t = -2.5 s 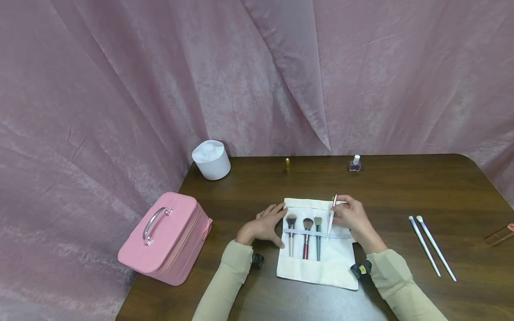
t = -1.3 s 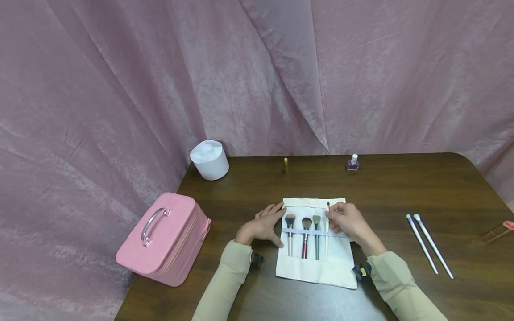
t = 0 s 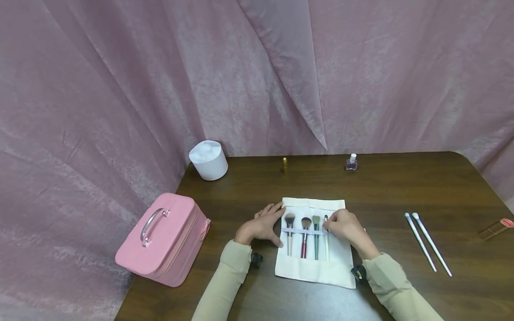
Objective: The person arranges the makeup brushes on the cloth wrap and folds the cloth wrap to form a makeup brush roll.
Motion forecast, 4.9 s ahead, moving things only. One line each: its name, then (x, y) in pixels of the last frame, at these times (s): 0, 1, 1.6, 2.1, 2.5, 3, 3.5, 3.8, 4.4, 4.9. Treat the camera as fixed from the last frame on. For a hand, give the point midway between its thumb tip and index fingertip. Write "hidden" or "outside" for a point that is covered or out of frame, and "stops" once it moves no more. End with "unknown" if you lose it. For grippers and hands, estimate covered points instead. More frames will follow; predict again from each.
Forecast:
slim lavender makeup brush: (421, 243) (421, 243) (421, 243) (421, 243) (421, 243) (421, 243) (417, 242) (414, 241) (397, 223) (378, 206)
right hand: (324, 228) (329, 216) (359, 205) (387, 208) (406, 215) (411, 224) (408, 227) (405, 227) (389, 211) (374, 194)

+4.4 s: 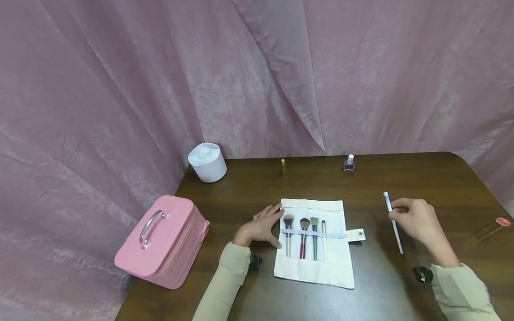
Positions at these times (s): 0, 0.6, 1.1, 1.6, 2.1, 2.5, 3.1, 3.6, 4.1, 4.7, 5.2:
slim lavender makeup brush: (394, 223) (375, 207) (350, 198) (339, 205) (336, 208) (334, 216) (333, 226) (333, 233) (333, 239) stops
right hand: (387, 212) (372, 195) (349, 186) (338, 194) (335, 198) (332, 203) (331, 209) (329, 216) (328, 221) (328, 230) (329, 230)

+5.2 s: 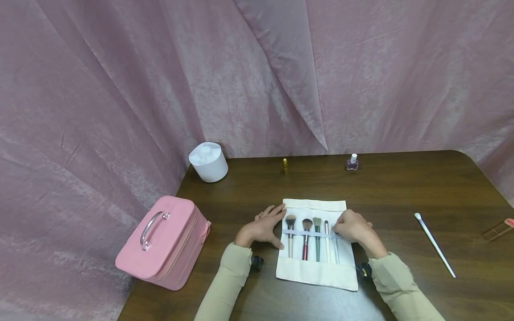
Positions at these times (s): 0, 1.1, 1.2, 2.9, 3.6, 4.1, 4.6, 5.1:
lavender brush with fluffy white tip: (435, 245) (435, 245) (435, 245) hidden (410, 213) (390, 201) (361, 198) (348, 206)
right hand: (332, 231) (363, 204) (369, 205) unknown

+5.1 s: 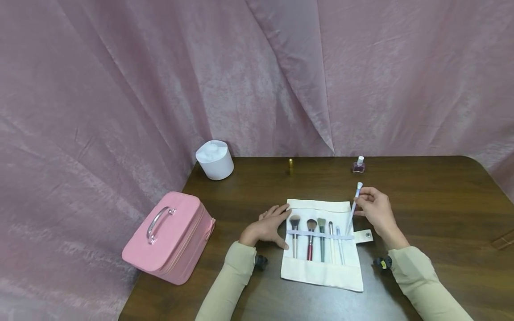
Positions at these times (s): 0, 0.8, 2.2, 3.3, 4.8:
lavender brush with fluffy white tip: (353, 208) (350, 220) (347, 244) (332, 210) (332, 210)
right hand: (354, 194) (346, 204) (343, 223) (344, 215) (297, 277)

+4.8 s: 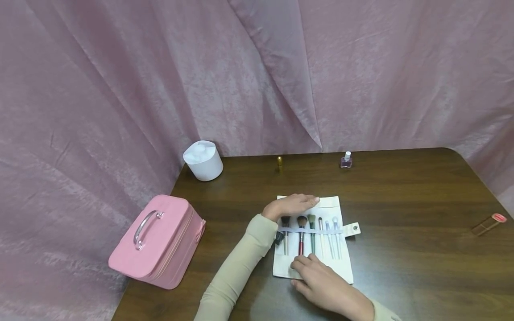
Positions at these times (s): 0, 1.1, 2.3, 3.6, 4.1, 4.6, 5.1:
white cloth brush wrap: (312, 238) (312, 234) (312, 225) (312, 219) (312, 218) stops
left hand: (314, 198) (285, 209) (283, 242) (286, 241) (281, 229) (280, 213) (283, 209)
right hand: (288, 274) (321, 268) (331, 242) (331, 237) (333, 229) (334, 215) (331, 209)

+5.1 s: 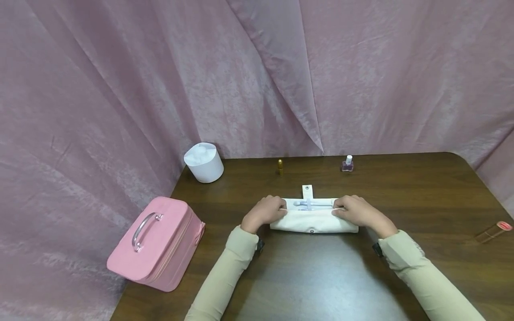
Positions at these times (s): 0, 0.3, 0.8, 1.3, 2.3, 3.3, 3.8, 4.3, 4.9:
left hand: (282, 212) (280, 213) (293, 221) (295, 233) (296, 222) (298, 210) (298, 211) (307, 217) (307, 221)
right hand: (330, 213) (330, 213) (330, 214) (324, 211) (324, 222) (320, 215) (320, 208) (316, 207) (312, 214)

